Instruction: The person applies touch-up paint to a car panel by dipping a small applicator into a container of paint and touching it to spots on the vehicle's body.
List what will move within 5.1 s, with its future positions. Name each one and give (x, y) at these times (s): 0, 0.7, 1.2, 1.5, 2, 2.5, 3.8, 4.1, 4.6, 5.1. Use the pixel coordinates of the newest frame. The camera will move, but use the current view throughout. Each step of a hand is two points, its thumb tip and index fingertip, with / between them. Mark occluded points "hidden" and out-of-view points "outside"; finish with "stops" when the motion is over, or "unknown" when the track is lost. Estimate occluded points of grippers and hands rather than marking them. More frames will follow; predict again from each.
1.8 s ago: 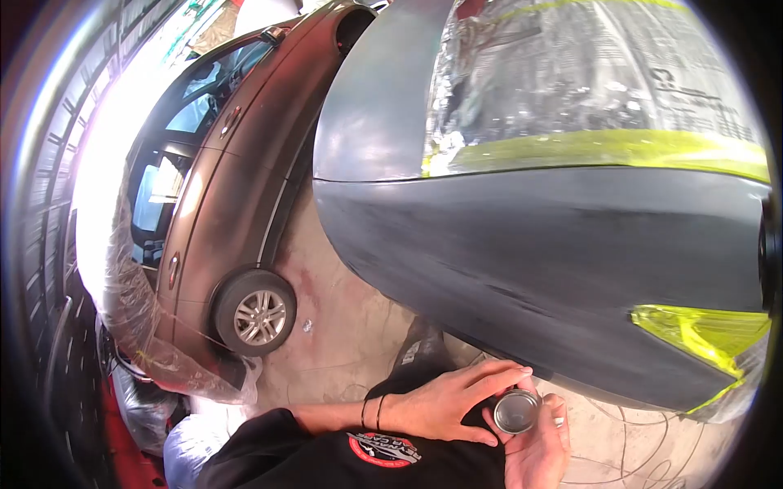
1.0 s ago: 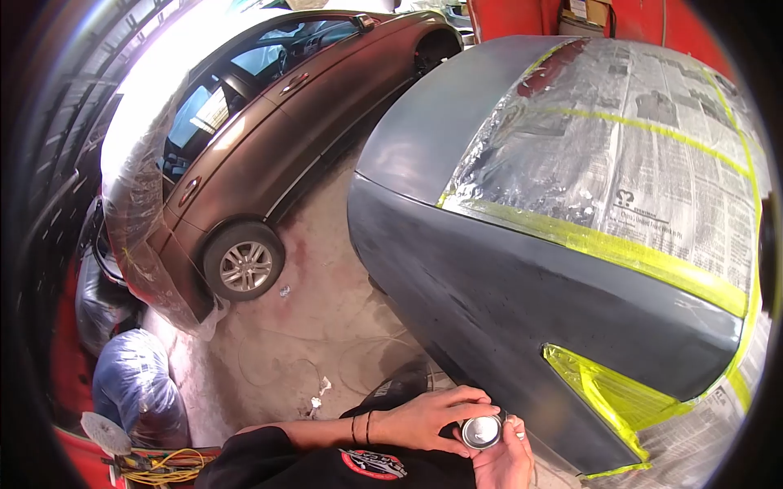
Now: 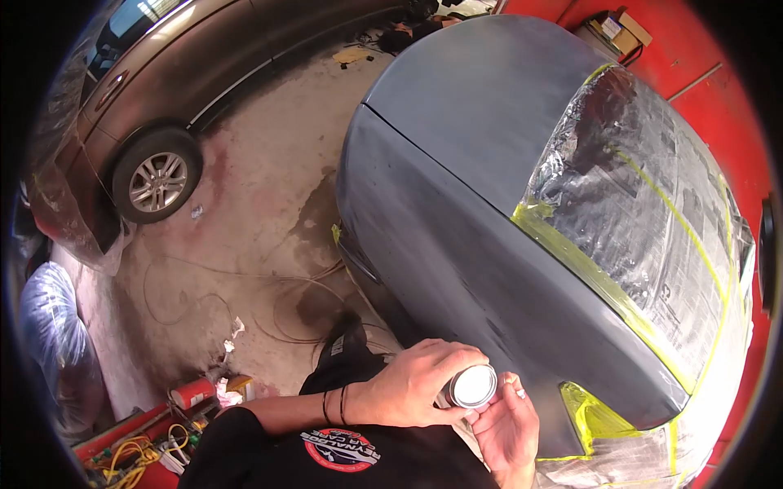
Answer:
small metal paint can: (467, 388) (496, 397) (507, 398) (488, 305) (416, 174) (425, 172) (381, 94) (365, 101) (357, 100) (358, 99)
thin touch-up applicator with white tape end: (516, 389) (530, 401) (554, 405) (607, 363) (583, 238) (544, 205) (435, 101) (463, 99) stops
left hand: (466, 407)/(487, 358) (486, 423)/(507, 368) (502, 423)/(518, 370) (486, 339)/(502, 264) (416, 212)/(429, 137) (426, 205)/(435, 134) (377, 113)/(392, 72) (357, 121)/(376, 79) (351, 119)/(371, 80) (350, 118)/(372, 78)
right hand: (514, 384)/(507, 378) (524, 397)/(523, 397) (549, 403)/(545, 404) (601, 359)/(597, 357) (575, 220)/(579, 239) (532, 196)/(535, 196) (427, 103)/(432, 97) (455, 98)/(461, 96) stops

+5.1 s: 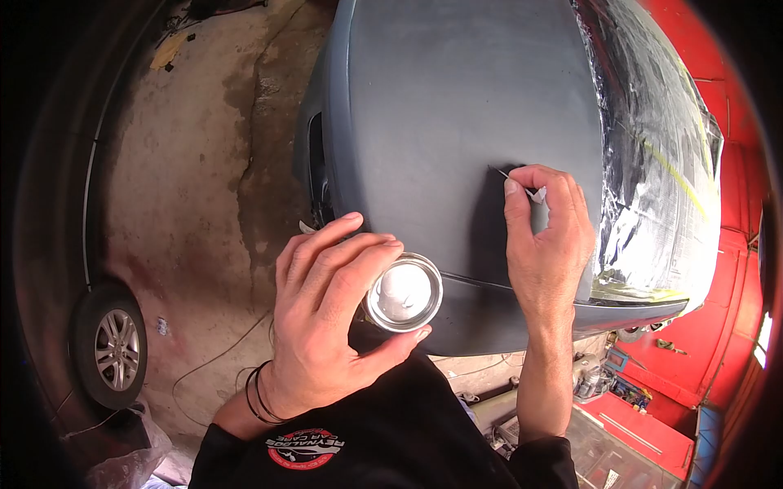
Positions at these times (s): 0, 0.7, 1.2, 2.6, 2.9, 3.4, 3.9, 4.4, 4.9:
small metal paint can: (398, 296) (395, 297) (416, 255) (404, 291) (400, 292) (397, 296) (395, 301) (392, 308) (439, 399)
thin touch-up applicator with white tape end: (522, 187) (527, 189) (466, 251) (524, 182) (522, 185) (528, 188) (523, 186) (563, 194) (598, 360)
left hand: (401, 320)/(392, 246) (402, 319)/(391, 247) (413, 279)/(416, 205) (406, 312)/(399, 239) (404, 314)/(396, 242) (403, 316)/(392, 242) (401, 323)/(390, 251) (396, 328)/(386, 257) (446, 404)/(442, 378)
right hand: (515, 186)/(522, 178) (519, 190)/(527, 180) (466, 252)/(468, 243) (520, 184)/(525, 177) (515, 186)/(524, 177) (521, 188)/(527, 182) (515, 186)/(523, 179) (551, 189)/(559, 180) (590, 353)/(597, 351)

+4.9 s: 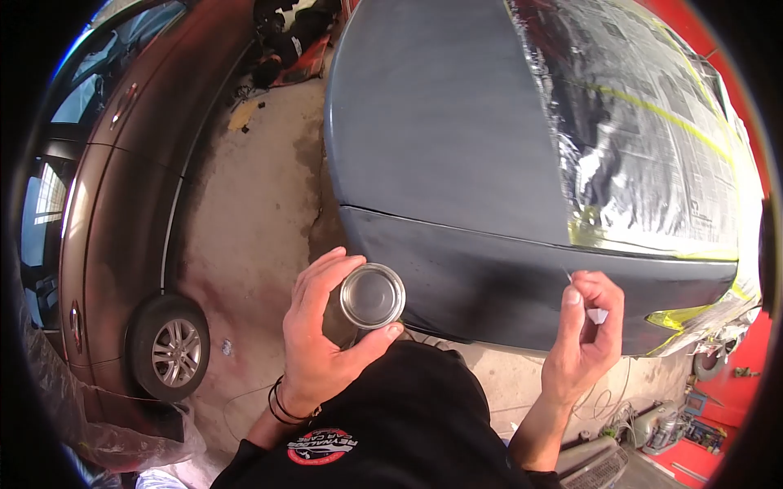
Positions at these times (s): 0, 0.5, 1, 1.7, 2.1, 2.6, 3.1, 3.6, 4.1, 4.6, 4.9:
small metal paint can: (367, 300) (469, 392) (514, 432) (516, 438) (492, 419) (451, 319) (514, 273) (510, 273) (502, 291) (480, 319) (469, 329)
thin touch-up applicator with white tape end: (584, 300) (616, 379) (618, 406) (608, 417) (603, 416) (589, 346) (554, 282) (570, 275) (551, 310) (568, 226) (565, 227)
left hand: (387, 324)/(357, 262) (483, 402)/(463, 372) (523, 436)/(512, 415) (525, 439)/(514, 423) (507, 423)/(485, 406) (456, 336)/(444, 285) (508, 294)/(517, 238) (508, 292)/(511, 238) (501, 310)/(503, 257) (480, 335)/(478, 285) (467, 344)/(464, 295)
right hand: (570, 291)/(577, 286) (611, 375)/(618, 373) (614, 405)/(620, 403) (604, 416)/(608, 413) (598, 415)/(602, 412) (577, 342)/(584, 339) (552, 284)/(557, 277) (567, 275)/(573, 267) (546, 306)/(554, 300) (560, 224)/(565, 216) (558, 224)/(563, 218)

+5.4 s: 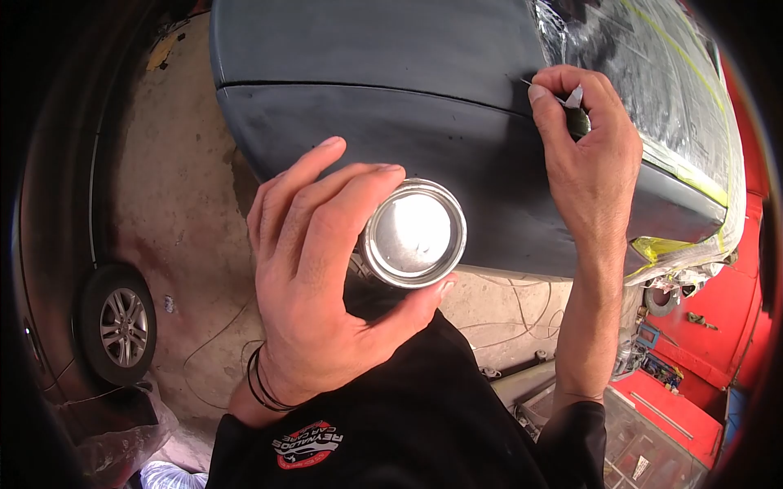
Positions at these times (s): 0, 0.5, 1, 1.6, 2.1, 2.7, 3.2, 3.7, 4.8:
small metal paint can: (407, 240) (401, 238) (394, 255) (365, 186) (355, 154) (368, 159) (372, 163) (406, 133) (393, 150)
thin touch-up applicator with white tape end: (551, 95) (552, 93) (618, 130) (556, 105) (552, 103) (554, 103) (547, 104) (542, 114) (554, 104)
left hand: (405, 269)/(390, 173) (400, 268)/(384, 172) (404, 283)/(377, 186) (381, 233)/(351, 109) (372, 216)/(351, 79) (384, 215)/(363, 87) (386, 218)/(365, 90) (407, 179)/(402, 67) (391, 197)/(387, 80)
right hand: (541, 90)/(546, 83) (542, 89)/(546, 79) (603, 119)/(612, 110) (548, 102)/(554, 92) (543, 102)/(548, 91) (542, 102)/(551, 94) (538, 105)/(546, 92) (527, 118)/(538, 99) (544, 102)/(550, 95)

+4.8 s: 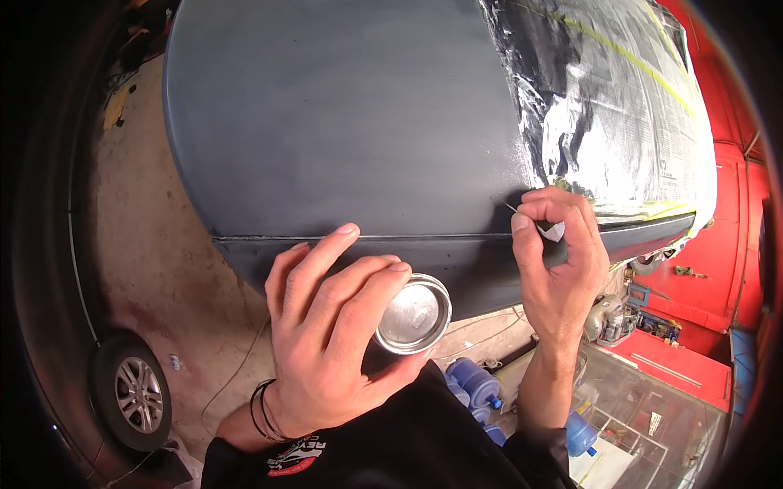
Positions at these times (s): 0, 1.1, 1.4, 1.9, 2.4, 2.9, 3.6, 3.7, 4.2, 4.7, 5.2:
small metal paint can: (407, 318) (378, 328) (392, 332) (342, 351) (93, 216) hidden hidden hidden hidden hidden hidden
thin touch-up applicator with white tape end: (532, 222) (576, 253) (576, 339) (510, 427) (338, 362) (102, 43) hidden hidden hidden hidden hidden
left hand: (407, 337)/(397, 270) (384, 346)/(369, 277) (388, 350)/(402, 285) (339, 369)/(352, 320) (115, 251)/(82, 164) unknown
right hand: (523, 218)/(530, 215) (558, 241)/(569, 237) (564, 329)/(574, 327) (504, 415)/(509, 413) (318, 344)/(326, 341) (102, 46)/(105, 37) unknown

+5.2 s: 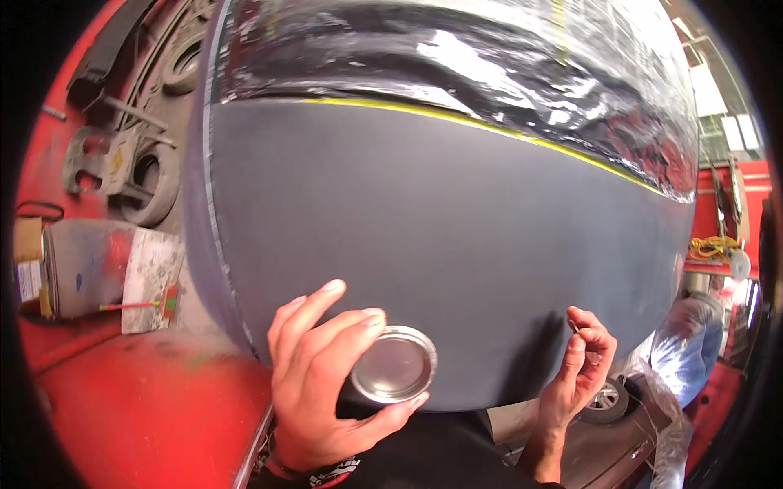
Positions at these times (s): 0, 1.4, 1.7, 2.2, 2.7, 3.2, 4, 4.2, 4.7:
small metal paint can: (389, 367) (257, 427) (269, 431) (270, 371) (224, 275) (206, 304) (356, 428) (386, 442) (427, 467)
thin touch-up applicator with white tape end: (577, 333) (413, 429) (384, 455) (485, 410) hidden hidden hidden (531, 404) (492, 366)
left hand: (403, 386)/(374, 323) (288, 437)/(227, 401) (294, 441)/(240, 406) (311, 387)/(236, 328) (224, 312)/(199, 205) (208, 327)/(197, 253) (389, 426)/(327, 413) (411, 435)/(359, 435) (446, 460)/(397, 469)
right hand: (575, 339)/(580, 332) (409, 427)/(407, 427) (387, 453)/(385, 458) (481, 407)/(486, 411) (437, 404)/(451, 399) (404, 395)/(413, 391) (509, 434)/(515, 434) (541, 395)/(541, 400) (500, 353)/(501, 365)

